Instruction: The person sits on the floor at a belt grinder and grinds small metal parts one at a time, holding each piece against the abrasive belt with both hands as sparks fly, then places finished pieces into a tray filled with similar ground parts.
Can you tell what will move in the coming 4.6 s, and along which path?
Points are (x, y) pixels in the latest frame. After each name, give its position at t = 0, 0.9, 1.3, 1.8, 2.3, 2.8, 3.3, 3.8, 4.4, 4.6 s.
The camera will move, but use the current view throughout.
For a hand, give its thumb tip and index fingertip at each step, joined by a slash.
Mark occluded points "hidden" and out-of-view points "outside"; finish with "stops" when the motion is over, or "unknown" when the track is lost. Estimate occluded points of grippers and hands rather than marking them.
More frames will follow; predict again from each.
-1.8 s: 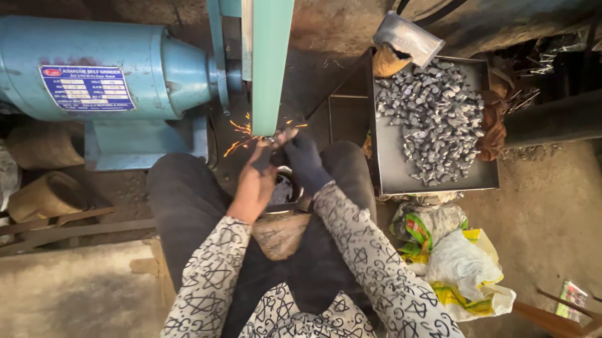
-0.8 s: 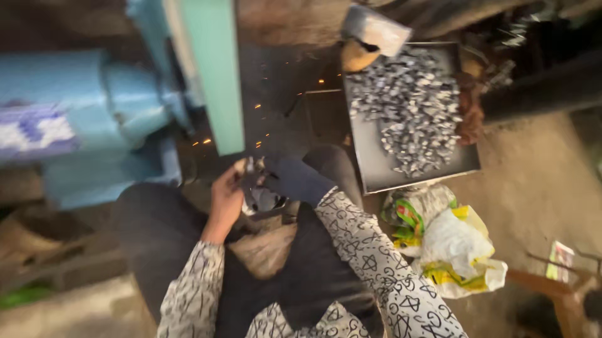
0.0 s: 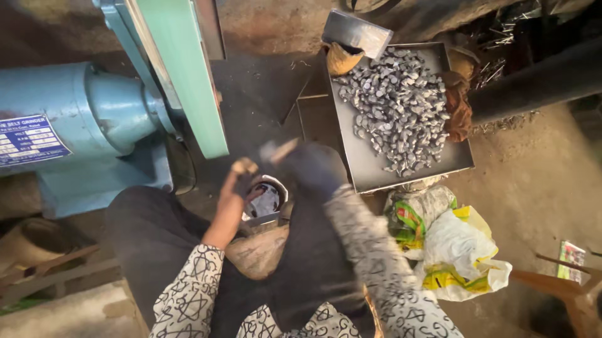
small metal part: (268, 150) (232, 160) (234, 192) (245, 155) (238, 173) (240, 159) (237, 161) hidden hidden hidden
small metal part: hidden hidden hidden hidden hidden hidden hidden hidden (232, 188) (229, 173)
left hand: (246, 182)/(250, 170) (226, 162)/(238, 158) (231, 180)/(235, 172) (246, 172)/(245, 153) (226, 170)/(231, 165) (233, 173)/(237, 161) (233, 175)/(232, 164) (260, 217)/(261, 190) (227, 177)/(230, 167) (222, 174)/(230, 167)
right hand: (288, 159)/(285, 160) (241, 162)/(238, 168) (239, 184)/(236, 180) (253, 153)/(250, 156) (240, 178)/(241, 170) (252, 161)/(251, 162) (239, 173)/(242, 178) (357, 142)/(363, 134) (237, 188)/(233, 193) (240, 177)/(234, 179)

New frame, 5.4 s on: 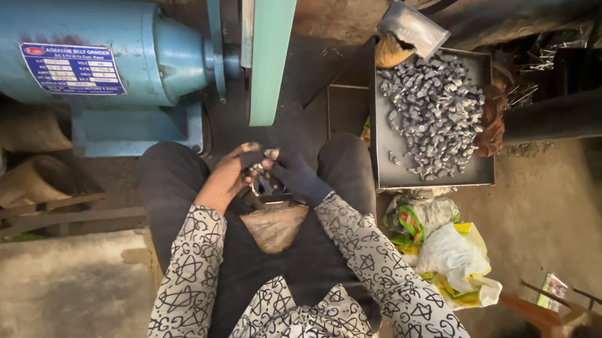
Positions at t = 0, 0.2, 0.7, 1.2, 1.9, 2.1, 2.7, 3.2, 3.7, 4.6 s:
small metal part: (256, 168) (270, 132) (265, 140) (272, 130) (264, 135) (272, 158) hidden hidden hidden hidden
small metal part: hidden hidden hidden hidden hidden hidden (266, 149) (260, 133) (267, 145) (265, 140)
left hand: (254, 155)/(259, 147) (261, 150)/(263, 137) (262, 145)/(268, 142) (267, 146)/(272, 133) (263, 148)/(266, 139) (261, 173)/(265, 151) (263, 155)/(262, 139) (253, 142)/(263, 136) (256, 153)/(263, 144) (264, 144)/(268, 139)
right hand: (267, 157)/(265, 155) (276, 135)/(272, 138) (276, 147)/(272, 151) (279, 125)/(276, 128) (269, 150)/(267, 154) (305, 152)/(310, 137) (276, 147)/(276, 141) (267, 139)/(260, 143) (270, 159)/(274, 152) (276, 146)/(270, 155)

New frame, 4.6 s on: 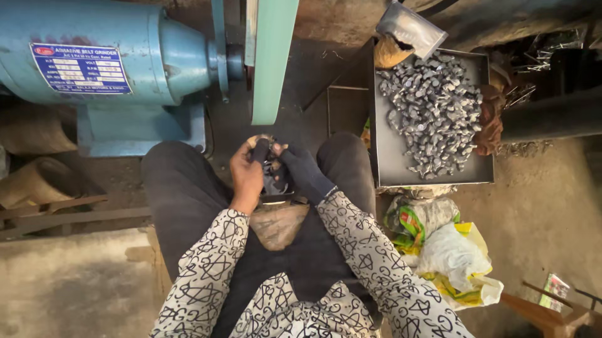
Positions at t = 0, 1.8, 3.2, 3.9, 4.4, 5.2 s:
small metal part: hidden hidden (268, 133) hidden hidden (264, 150)
left hand: (266, 144)/(269, 139) (284, 196)/(288, 172) (256, 139)/(267, 133) (279, 140)/(292, 140) unknown
right hand: (277, 146)/(271, 155) (379, 112)/(387, 104) (274, 136)/(269, 140) (283, 146)/(277, 144) (207, 118)/(211, 127) (271, 149)/(273, 154)

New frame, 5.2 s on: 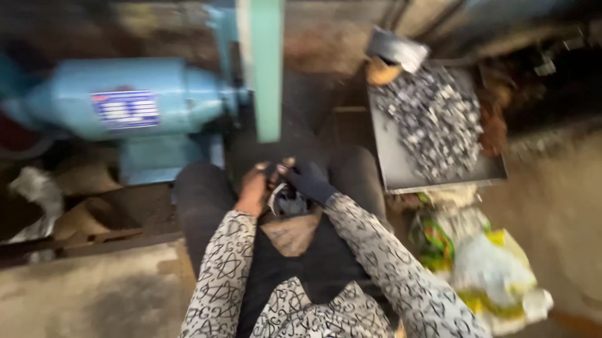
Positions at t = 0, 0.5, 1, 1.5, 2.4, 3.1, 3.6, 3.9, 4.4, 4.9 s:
small metal part: (277, 170) (287, 148) (289, 150) (280, 162) (275, 150) hidden hidden hidden hidden hidden
small metal part: hidden hidden hidden hidden hidden hidden (273, 174) (285, 187) (310, 222) (275, 154)
left hand: (270, 160)/(274, 158) (279, 164)/(283, 152) (287, 164)/(288, 154) (276, 168)/(278, 160) (277, 154)/(282, 154) (305, 219)/(312, 193) (273, 184)/(274, 168) (270, 197)/(255, 178) (305, 233)/(290, 224) (265, 153)/(273, 152)
right hand: (283, 168)/(285, 173) (293, 148)/(289, 152) (295, 152)/(289, 156) (286, 159)/(287, 155) (281, 163)/(279, 164) (379, 128)/(388, 123) (279, 178)/(279, 156) (292, 195)/(297, 163) (306, 229)/(315, 193) (280, 162)/(275, 170)

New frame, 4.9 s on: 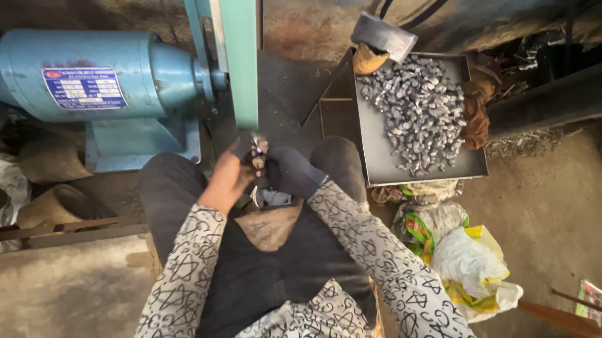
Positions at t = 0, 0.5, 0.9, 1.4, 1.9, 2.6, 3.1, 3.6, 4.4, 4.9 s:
small metal part: (255, 143) (257, 143) (260, 148) (266, 137) (257, 147) (265, 139) (260, 140) hidden hidden hidden
left hand: (245, 142)/(254, 141) (251, 147)/(262, 146) (253, 153)/(261, 148) (260, 153)/(265, 141) (260, 154)/(261, 146) (269, 158)/(268, 139) (257, 149)/(260, 144) (263, 203)/(269, 181) (273, 187)/(279, 173) (245, 157)/(247, 150)
right hand: (260, 151)/(255, 159) (264, 146)/(260, 151) (264, 154)/(264, 158) (269, 141)/(267, 146) (269, 152)/(266, 159) (272, 131)/(268, 135) (262, 157)/(261, 163) (325, 128)/(328, 123) (340, 110)/(336, 107) (257, 164)/(256, 168)

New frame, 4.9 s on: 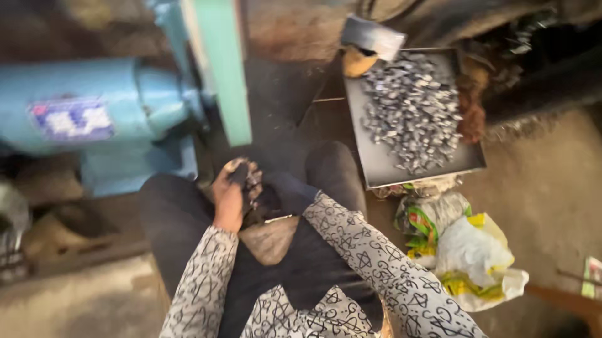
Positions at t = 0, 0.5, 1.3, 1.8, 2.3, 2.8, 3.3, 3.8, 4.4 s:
small metal part: (250, 171) (253, 155) (262, 147) (261, 155) (257, 158) (259, 149) (250, 157) (263, 167) hidden
left hand: (242, 168)/(243, 161) (245, 158)/(255, 154) (262, 164)/(264, 150) (260, 168)/(257, 154) (251, 166)/(255, 160) (253, 162)/(259, 150) (252, 168)/(253, 156) (260, 185)/(261, 164) (256, 180)/(257, 164)
right hand: (254, 175)/(254, 179) (260, 158)/(256, 164) (265, 148)/(264, 148) (266, 162)/(264, 155) (261, 164)/(259, 175) (266, 141)/(266, 152) (260, 171)/(260, 172) (283, 166)/(283, 160) (268, 167)/(276, 148)

